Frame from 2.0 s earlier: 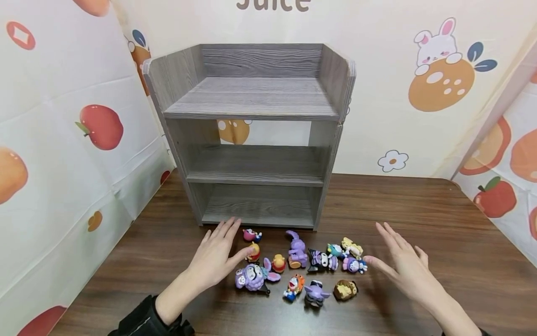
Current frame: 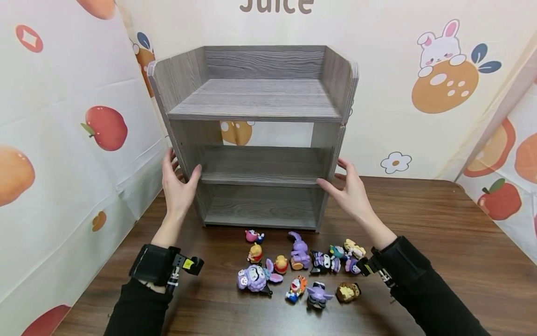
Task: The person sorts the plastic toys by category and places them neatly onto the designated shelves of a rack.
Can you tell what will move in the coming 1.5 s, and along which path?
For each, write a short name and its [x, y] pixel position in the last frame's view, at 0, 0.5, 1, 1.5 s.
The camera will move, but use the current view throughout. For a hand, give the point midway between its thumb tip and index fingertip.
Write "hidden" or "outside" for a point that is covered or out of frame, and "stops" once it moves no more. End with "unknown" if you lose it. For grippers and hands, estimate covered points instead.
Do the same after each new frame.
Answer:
left hand: [183, 156] [193, 162] [192, 167] [196, 169]

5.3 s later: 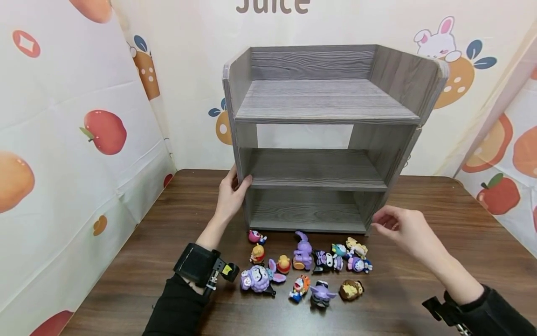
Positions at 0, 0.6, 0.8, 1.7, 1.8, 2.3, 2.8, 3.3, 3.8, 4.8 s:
right hand: [376, 226] [356, 243] [353, 245] [354, 247] [354, 247] [351, 240] [352, 239] [360, 244] [362, 244] [362, 239]

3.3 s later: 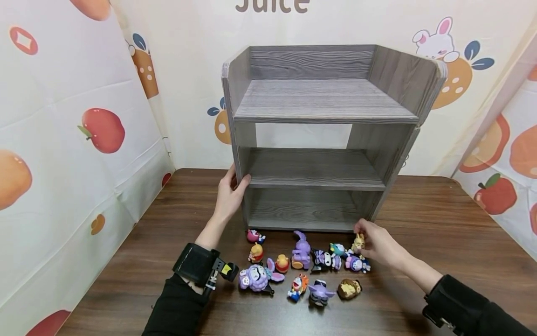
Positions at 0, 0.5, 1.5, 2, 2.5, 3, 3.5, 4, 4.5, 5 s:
yellow rabbit figurine: [358, 244] [360, 244] [359, 244] [358, 244] [360, 235] [367, 221] [384, 187] [401, 136] [406, 103] [402, 97]
right hand: [358, 244] [360, 244] [360, 239] [359, 239] [362, 230] [369, 216] [387, 181] [409, 125] [413, 88] [411, 81]

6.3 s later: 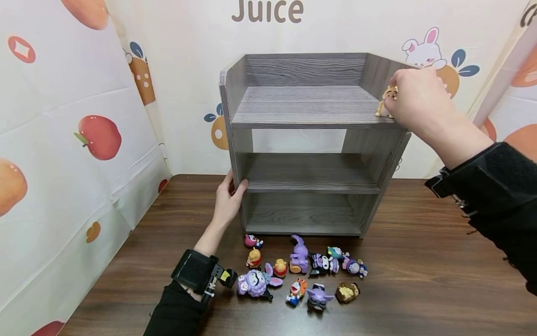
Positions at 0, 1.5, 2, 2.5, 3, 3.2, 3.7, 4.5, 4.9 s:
right hand: [397, 89] [399, 88] [400, 127] [373, 201] [360, 259] [358, 271] [353, 283] [352, 291] [351, 290]

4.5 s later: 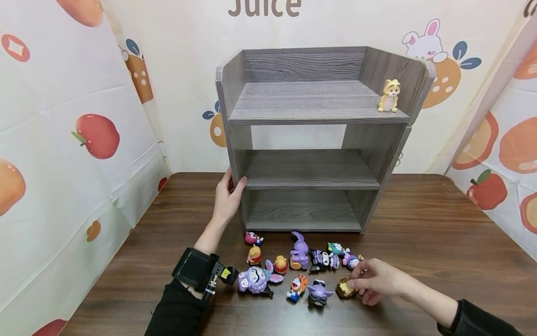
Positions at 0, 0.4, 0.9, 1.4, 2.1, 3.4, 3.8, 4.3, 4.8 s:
brown owl figurine: [346, 288] [345, 288] [348, 281] [345, 280] [346, 281] [353, 265] [364, 238] [364, 197] [364, 135]
right hand: [352, 287] [351, 287] [349, 281] [346, 281] [346, 281] [355, 262] [367, 234] [367, 192] [369, 128]

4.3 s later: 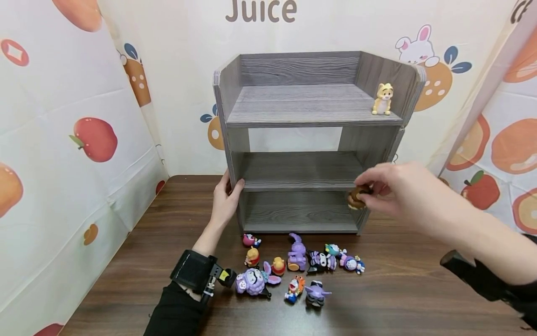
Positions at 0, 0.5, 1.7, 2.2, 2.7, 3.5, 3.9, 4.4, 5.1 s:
brown owl figurine: [358, 197] [358, 137] [340, 101] stops
right hand: [362, 192] [363, 130] [343, 90] [342, 90] [340, 89] [350, 82] [377, 93] [406, 129] [385, 163]

